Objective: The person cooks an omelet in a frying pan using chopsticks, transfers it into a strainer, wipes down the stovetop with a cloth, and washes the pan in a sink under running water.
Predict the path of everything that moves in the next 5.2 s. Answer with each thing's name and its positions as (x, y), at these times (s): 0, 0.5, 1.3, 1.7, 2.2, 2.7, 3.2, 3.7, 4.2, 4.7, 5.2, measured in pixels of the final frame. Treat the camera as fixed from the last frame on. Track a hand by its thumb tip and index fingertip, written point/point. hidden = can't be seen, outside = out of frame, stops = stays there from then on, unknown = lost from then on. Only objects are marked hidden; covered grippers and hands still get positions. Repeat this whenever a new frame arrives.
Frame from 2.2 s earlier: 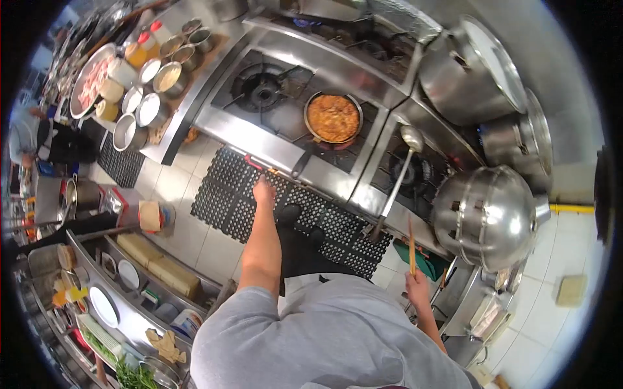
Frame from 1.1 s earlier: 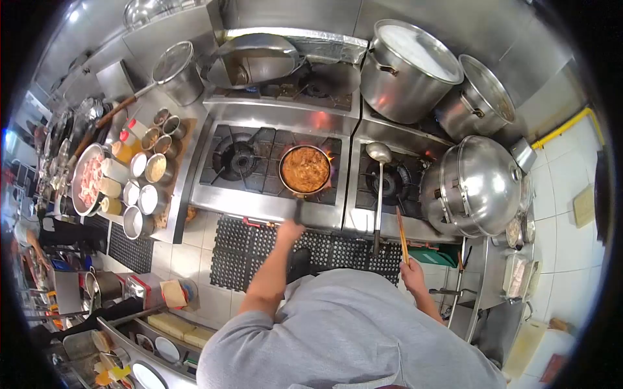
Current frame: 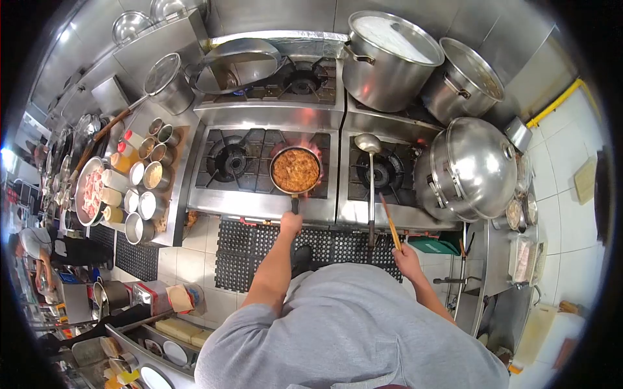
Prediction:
small black frying pan: (296, 170) (290, 174) (194, 285) (109, 351) (253, 301) (297, 167) (290, 167) stops
round golden-brown omelet: (296, 170) (291, 175) (197, 285) (69, 344) (255, 302) (297, 168) (291, 167) stops
pair of long wooden chopsticks: (391, 225) (385, 223) (353, 235) (345, 266) (369, 250) (411, 237) (398, 231) (391, 223) stops
left hand: (300, 217)/(296, 219) (283, 213)/(279, 218) (232, 337)/(226, 343) (172, 381)/outside (289, 327)/(292, 335) (304, 213)/(302, 217) (284, 218)/(273, 217) (297, 224)/(288, 223) (300, 222)/(290, 221) (295, 221)/(287, 220) (301, 219)/(301, 219)
right hand: (395, 249)/(397, 254) (388, 247)/(392, 253) (373, 252)/(377, 251) (365, 277)/(371, 277) (387, 265)/(393, 266) (416, 261)/(419, 265) (403, 257)/(406, 262) (394, 248)/(397, 255) stops

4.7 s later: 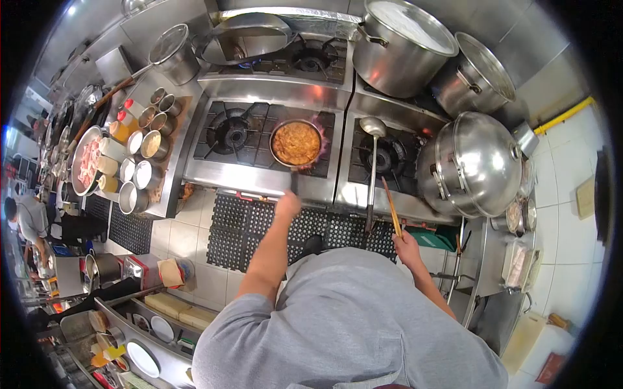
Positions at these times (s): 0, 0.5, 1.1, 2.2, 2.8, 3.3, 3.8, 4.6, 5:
small black frying pan: (296, 144) (294, 146) (242, 232) (250, 236) (301, 144) (294, 148) (304, 146) stops
round golden-brown omelet: (296, 144) (295, 147) (242, 232) (250, 237) (301, 145) (295, 149) (304, 147) stops
pair of long wooden chopsticks: (392, 208) (390, 204) (352, 210) (357, 212) (405, 209) (392, 202) stops
left hand: (293, 198)/(284, 196) (298, 196)/(299, 197) (265, 277)/(266, 285) (277, 279)/(275, 284) (284, 191)/(274, 194) (304, 201)/(293, 200) (287, 197)/(279, 196) (282, 199)/(275, 199) (276, 189)/(269, 185)
right hand: (394, 235)/(397, 242) (393, 234)/(396, 239) (371, 230)/(378, 233) (374, 234)/(381, 236) (404, 239)/(406, 245) (396, 230)/(400, 237) stops

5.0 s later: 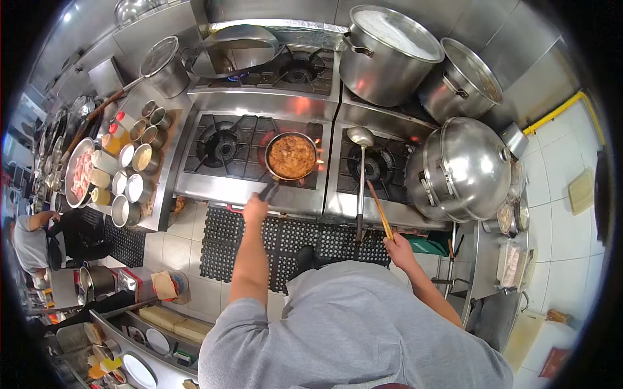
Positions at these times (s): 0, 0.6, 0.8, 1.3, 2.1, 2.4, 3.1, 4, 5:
small black frying pan: (291, 157) (295, 155) (288, 153) (293, 162) (121, 251) (66, 306) (258, 221) (278, 169) (120, 53)
round golden-brown omelet: (291, 157) (296, 156) (288, 153) (294, 163) (121, 251) hidden (258, 222) (279, 170) (120, 52)
pair of long wooden chopsticks: (381, 211) (379, 210) (382, 209) (385, 208) (319, 225) (314, 241) (352, 222) (365, 219) (303, 237)
left hand: (265, 202)/(258, 198) (279, 207)/(273, 205) (287, 209)/(281, 207) (288, 207)/(286, 211) (169, 330)/(166, 340) (130, 353)/(143, 364) (277, 269)/(275, 276) (276, 216)/(272, 222) (115, 76)/(115, 89)
right hand: (385, 239)/(389, 245) (384, 238)/(388, 244) (385, 237)/(389, 244) (389, 235)/(392, 242) (342, 243)/(347, 244) (337, 256)/(344, 257) (367, 245)/(373, 248) (369, 245)/(372, 251) (301, 258)/(303, 264)

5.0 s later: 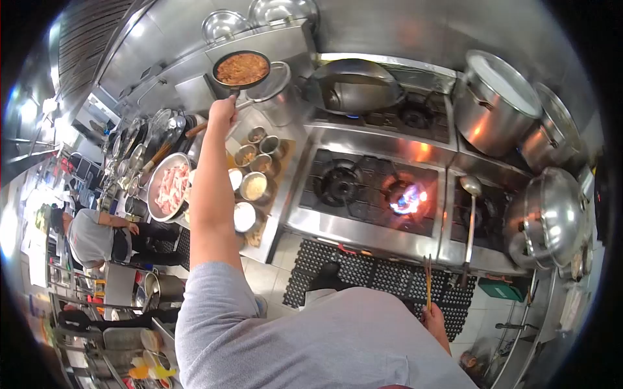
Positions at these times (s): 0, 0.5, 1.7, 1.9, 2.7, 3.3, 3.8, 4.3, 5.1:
small black frying pan: (241, 70) (224, 71) (227, 71) (226, 65) (240, 53) (240, 64) (212, 73) (244, 66) (241, 58)
round golden-brown omelet: (241, 69) (235, 72) (246, 72) hidden hidden hidden (220, 76) (260, 72) (264, 79)
pair of long wooden chopsticks: (428, 285) (260, 116) (255, 85) (249, 91) (239, 98) (251, 99) (265, 101) (257, 106) (256, 107)
fine mesh strainer with wire handle: (270, 82) (270, 82) (250, 62) (245, 63) (258, 62) (253, 66) (262, 77) (265, 89) (263, 86)
left hand: (235, 95)/(237, 110) (223, 90)/(217, 97) (228, 93)/(226, 99) (218, 89)/(217, 94) (230, 68)/(229, 64) (225, 81)/(222, 85) (203, 93)/(198, 101) (229, 76)/(227, 81) (233, 69)/(234, 67)
right hand: (424, 305)/(424, 310) (244, 132)/(246, 141) (244, 103)/(242, 107) (240, 105)/(237, 110) (231, 108)/(226, 109) (240, 111)/(235, 115) (254, 121)/(254, 127) (243, 120)/(239, 125) (242, 120)/(239, 125)

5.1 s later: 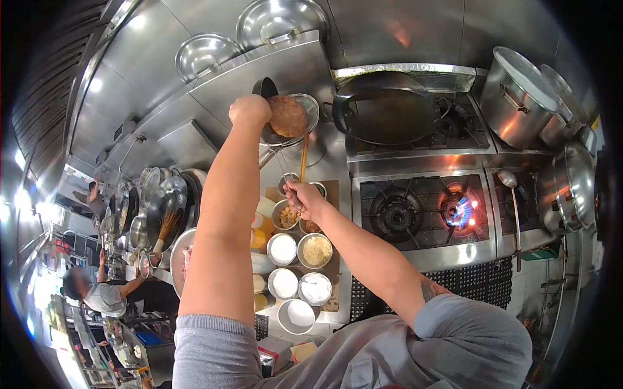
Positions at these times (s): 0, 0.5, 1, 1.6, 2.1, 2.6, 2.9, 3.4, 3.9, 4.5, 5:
small black frying pan: (266, 94) (243, 96) (487, 203) (503, 279) (492, 248) (486, 245) hidden hidden hidden hidden hidden
pair of long wooden chopsticks: (304, 160) (312, 160) (494, 299) (459, 327) (459, 329) (459, 325) (459, 326) (483, 338) (481, 358) (492, 332) (495, 284)
brass stove knob: hidden hidden hidden (443, 268) (443, 268) (443, 268) (443, 268) (443, 268) (430, 271) stops
left hand: (259, 112)/(256, 109) (238, 130)/(237, 135) (447, 279)/(442, 276) (489, 291)/(488, 291) (485, 255)/(484, 257) (476, 255)/(476, 253) (473, 252)/(470, 251) (441, 270)/(439, 270) (432, 269)/(429, 267) (436, 270)/(432, 268) (446, 282)/(446, 284)
right hand: (290, 181)/(288, 189) (307, 183)/(305, 193) (484, 316)/(478, 321) (455, 332)/(452, 332) (458, 334)/(456, 334) (457, 330)/(455, 331) (456, 330)/(454, 331) (472, 347)/(470, 349) (471, 370)/(468, 372) (486, 346)/(483, 350) (492, 304)/(488, 307)

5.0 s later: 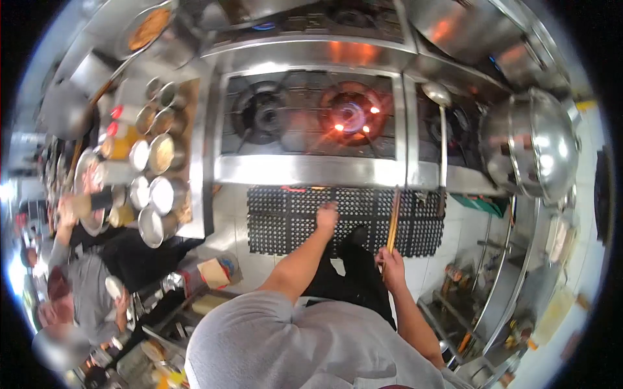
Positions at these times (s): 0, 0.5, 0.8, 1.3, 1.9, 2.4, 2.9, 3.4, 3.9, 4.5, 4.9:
pair of long wooden chopsticks: (393, 224) (247, 217) (209, 198) (180, 178) stops
tan cleaning cloth: hidden hidden hidden hidden outside (270, 388) (259, 301) (212, 176) (381, 169) (416, 87) (422, 195)
left hand: (334, 204)/(336, 206) (273, 252)/(282, 252) (223, 203)/(227, 200) (188, 183)/(193, 185) (304, 339)/(302, 339) outside (256, 291)/(265, 281) (262, 337)/(262, 331) (258, 310)/(255, 301) (304, 270)/(298, 262) (279, 273)/(277, 269)
right hand: (385, 250)/(380, 252) (256, 241)/(259, 244) (304, 214)/(304, 209) (433, 205)/(437, 198) (438, 173)/(442, 168) (434, 181)/(439, 169) (278, 301)/(255, 283) (228, 183)/(216, 170) (374, 186)/(369, 168) (401, 95)/(402, 84) (416, 207)/(419, 197)

